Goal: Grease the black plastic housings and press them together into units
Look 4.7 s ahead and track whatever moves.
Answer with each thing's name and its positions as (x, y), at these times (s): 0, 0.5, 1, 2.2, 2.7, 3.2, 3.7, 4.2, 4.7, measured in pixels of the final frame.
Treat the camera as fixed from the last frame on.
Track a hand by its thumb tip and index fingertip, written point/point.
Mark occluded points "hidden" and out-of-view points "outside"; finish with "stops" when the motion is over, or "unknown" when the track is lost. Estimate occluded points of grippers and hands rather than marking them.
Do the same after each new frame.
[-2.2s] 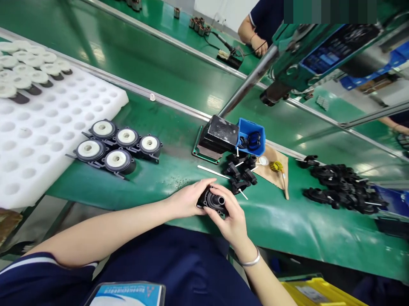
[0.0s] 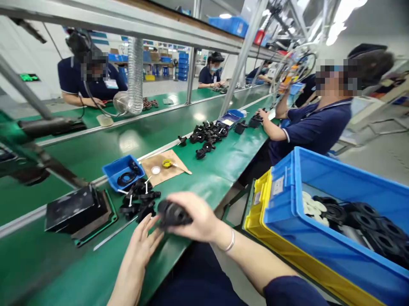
assembled black pump unit: (173, 214) (230, 143) (237, 131) stops
black housing with white rotor: hidden hidden hidden (56, 294) (105, 265) (110, 261) (104, 267) (103, 268) (88, 281)
black pump cover with white shaft: hidden hidden (228, 150) (149, 224) (145, 219) (141, 213) (121, 225) (98, 253) (103, 263)
right hand: (174, 222)/(175, 192) (230, 141)/(236, 140) (227, 143)/(230, 143) (146, 229)/(148, 221) (151, 224)/(151, 225) (143, 204)/(133, 208) (119, 217)/(123, 218) (88, 257)/(103, 242) (100, 270)/(93, 260)

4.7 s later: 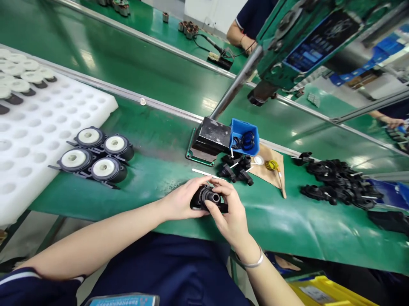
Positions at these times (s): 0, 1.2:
left hand: (208, 213)/(213, 177) (208, 213)/(213, 193)

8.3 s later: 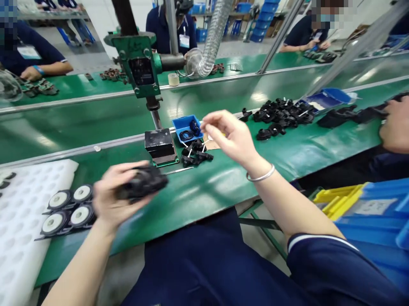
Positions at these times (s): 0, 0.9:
black housing with white rotor: (134, 185) (185, 190)
black pump cover with white shaft: (154, 180) (190, 187)
left hand: (164, 196)/(156, 174) (191, 201)/(181, 167)
right hand: (207, 132)/(204, 125) (186, 198)/(178, 183)

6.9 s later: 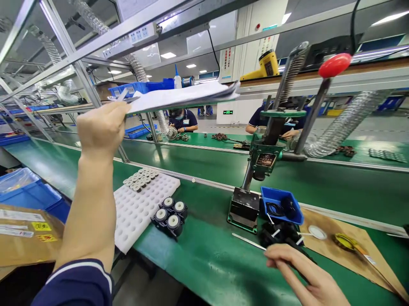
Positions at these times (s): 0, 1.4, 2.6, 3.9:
green clipboard with papers: (179, 96) (192, 200) (234, 280) outside
bunch of pens: (122, 96) (159, 186) (181, 220) outside
left hand: (122, 114)/(131, 107) (156, 204)/(165, 194) (181, 226)/(188, 224) outside
right hand: (270, 263)/(264, 260) (215, 202)/(214, 196) (285, 287)/(271, 268) outside

